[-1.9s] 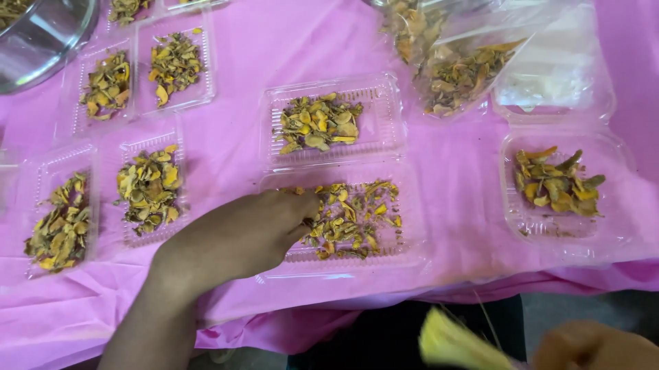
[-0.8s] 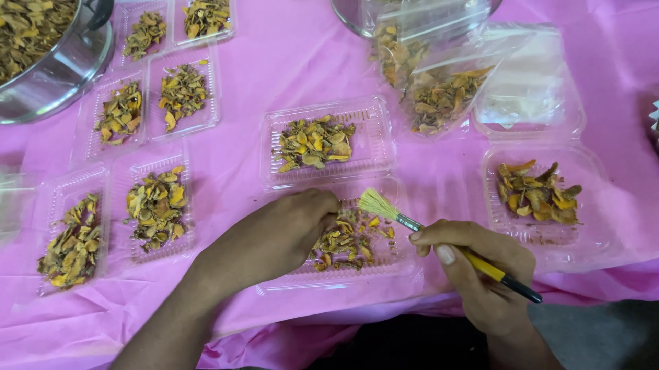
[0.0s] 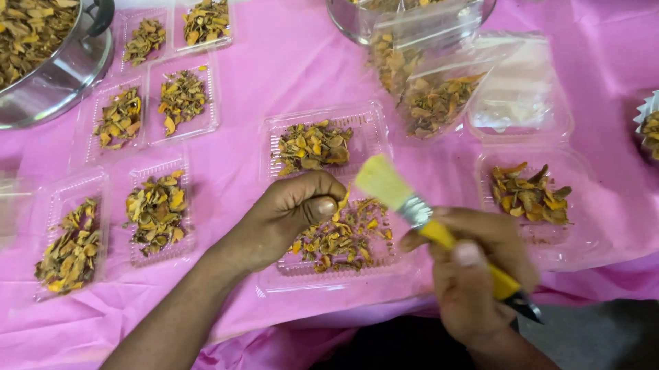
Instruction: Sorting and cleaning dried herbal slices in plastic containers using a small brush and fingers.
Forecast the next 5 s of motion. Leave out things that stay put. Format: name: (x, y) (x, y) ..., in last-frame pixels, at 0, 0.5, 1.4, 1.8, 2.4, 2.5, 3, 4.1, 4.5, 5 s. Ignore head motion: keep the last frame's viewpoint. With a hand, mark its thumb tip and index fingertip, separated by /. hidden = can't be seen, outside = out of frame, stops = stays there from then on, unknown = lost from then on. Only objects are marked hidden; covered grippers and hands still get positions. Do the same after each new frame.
yellow-handled paintbrush: (445, 236) (454, 255) (394, 218) (601, 170) (496, 207) (478, 213) (387, 246) (444, 236) (431, 235) (442, 231)
thin dried herbal slice: (343, 200) (347, 199) (352, 228) hidden hidden hidden hidden hidden hidden hidden
curled dried herbal slice: hidden hidden hidden hidden (325, 225) (322, 221) (345, 253) hidden hidden hidden
left hand: (334, 202)/(340, 214) (337, 209)/(344, 218) (358, 241)/(359, 236) (333, 245)/(318, 250) (307, 238)/(302, 243) (309, 238)/(297, 239) (339, 256)/(326, 260) (360, 251)/(359, 243) (362, 255)/(354, 256) (353, 234)/(341, 249)
right hand: (461, 251)/(438, 224) (467, 260)/(444, 236) (369, 229)/(367, 214) (552, 173)/(563, 162) (575, 343)/(550, 333) (509, 317)/(489, 309) (351, 265)/(355, 248) (438, 238)/(433, 220) (424, 236)/(414, 216) (442, 238)/(441, 209)

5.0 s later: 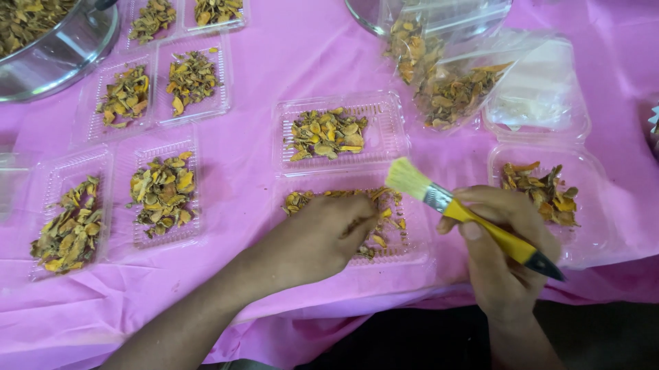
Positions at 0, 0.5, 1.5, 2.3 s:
yellow-handled paintbrush: (470, 218) (479, 253) (441, 244) (447, 207)
left hand: (373, 220)/(359, 236) (356, 187)/(343, 209) (354, 190)/(336, 215) (359, 197)/(351, 215)
right hand: (469, 224)/(468, 195) (471, 258)/(462, 227) (447, 251)/(430, 222) (439, 217)/(421, 195)

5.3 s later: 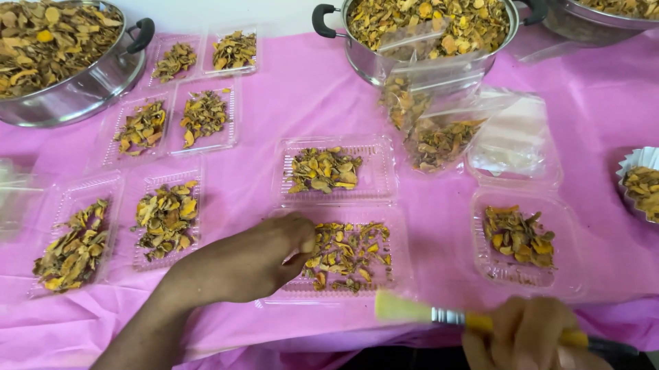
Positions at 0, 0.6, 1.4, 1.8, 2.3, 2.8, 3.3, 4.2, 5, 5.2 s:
yellow-handled paintbrush: (494, 325) (411, 232) (440, 249) (428, 289) (421, 285) (394, 229) (428, 273) (470, 223) (400, 227) (418, 250)
small orange herbal slice: hidden hidden (347, 219) (343, 213) (341, 214) (361, 238) (338, 205) (433, 218) hidden hidden
left hand: (300, 257)/(299, 264) (361, 244)/(365, 248) (337, 238)/(330, 241) (335, 232)/(327, 236) (329, 236)/(316, 238) (355, 237)/(357, 247) (332, 217)/(323, 228) (390, 234)/(388, 228) (313, 240)/(298, 250) (330, 236)/(309, 244)
right hand: (555, 350)/outside (364, 253)/(362, 222) (409, 263)/(418, 284) (441, 315)/(414, 267) (426, 290)/(397, 282) (366, 244)/(364, 238) (430, 291)/(414, 244) (437, 218)/(446, 212) (387, 246)/(358, 217) (430, 256)/(405, 227)

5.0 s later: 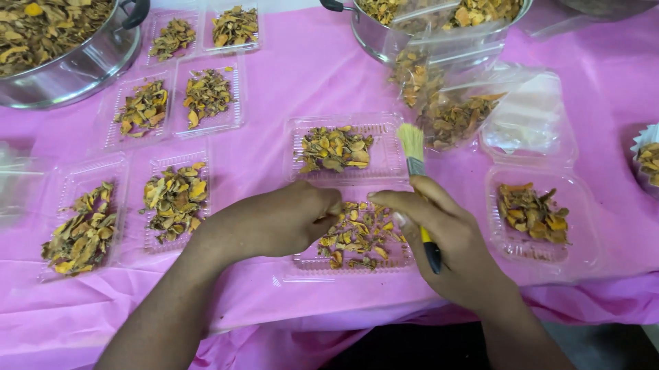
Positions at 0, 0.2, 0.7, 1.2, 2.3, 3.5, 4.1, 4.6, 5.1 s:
yellow-handled paintbrush: (421, 200) (441, 222) (449, 272) (479, 268) (443, 229) (496, 213) (506, 218) (459, 232) (581, 216)
left hand: (328, 217)/(315, 228) (347, 213)/(327, 220) (367, 211)/(350, 217) (359, 210)/(355, 212) (360, 211)/(352, 218) (370, 217)/(368, 223) (380, 244)/(379, 251) (423, 236)/(408, 247) (378, 200)/(371, 204)
right hand: (408, 220)/(378, 192) (456, 227)/(426, 201) (486, 283)/(446, 257) (512, 291)/(481, 262) (432, 236)/(431, 210) (473, 219)/(466, 218) (488, 229)/(474, 221) (432, 251)/(431, 235) (540, 224)/(541, 220)

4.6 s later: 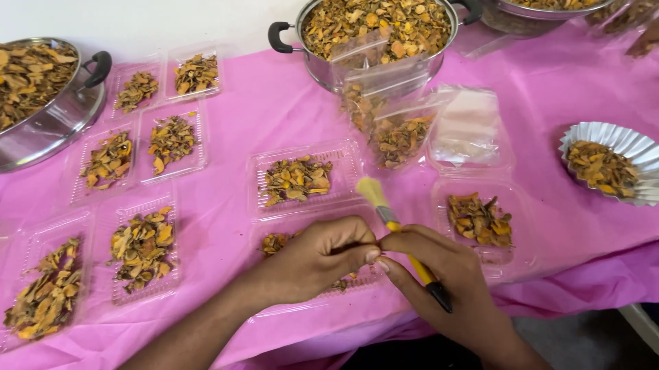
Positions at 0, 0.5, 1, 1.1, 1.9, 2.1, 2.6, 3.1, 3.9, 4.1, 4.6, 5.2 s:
yellow-handled paintbrush: (404, 243) (504, 214) (536, 233) (539, 230) (386, 256) (391, 232) (376, 228) (394, 227) (401, 267) (367, 236) (364, 220) (363, 224)
small dried herbal sliver: hidden hidden hidden hidden hidden hidden (338, 247) (331, 236) (321, 218) (323, 222) (335, 228) (325, 236)
left hand: (376, 250)/(365, 262) (336, 221)/(331, 225) (322, 251)/(295, 261) (307, 250)/(287, 260) (320, 259)/(310, 263) (333, 256)/(321, 264) (333, 255)/(324, 265) (324, 253)/(311, 256) (316, 237)/(305, 243) (317, 239)/(309, 246) (325, 237)/(330, 251) (317, 234)/(312, 248)
right hand: (382, 263)/(380, 249) (473, 225)/(473, 222) (520, 234)/(513, 228) (523, 234)/(517, 225) (388, 267)/(368, 255) (371, 248)/(355, 237) (341, 251)/(342, 241) (392, 243)/(370, 226) (412, 269)/(387, 255) (348, 253)/(345, 230) (340, 242)/(345, 222) (360, 231)/(346, 226)

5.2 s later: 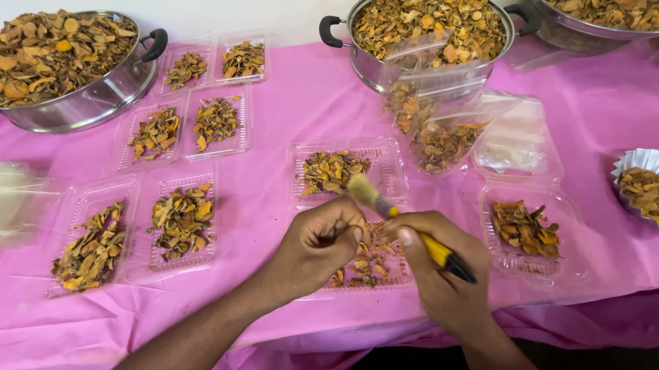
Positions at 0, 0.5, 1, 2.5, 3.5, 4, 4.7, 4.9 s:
yellow-handled paintbrush: (410, 228) (442, 281) (400, 233) (483, 296) (459, 267) (450, 265) (456, 260) (473, 261)
small dried herbal sliver: (367, 234) (355, 218) (373, 232) hidden hidden hidden hidden hidden
left hand: (358, 232)/(354, 245) (352, 227)/(353, 235) (367, 235)/(371, 245) (328, 253)/(376, 235) (315, 251)/(316, 260) (318, 252)/(332, 248) (342, 234)/(338, 247) (366, 218)/(358, 233)
right hand: (407, 234)/(392, 227) (450, 295)/(424, 271) (374, 246)/(375, 233) (493, 300)/(469, 284) (462, 267)/(445, 257) (453, 264)/(436, 255) (462, 258)/(442, 248) (490, 269)/(471, 248)

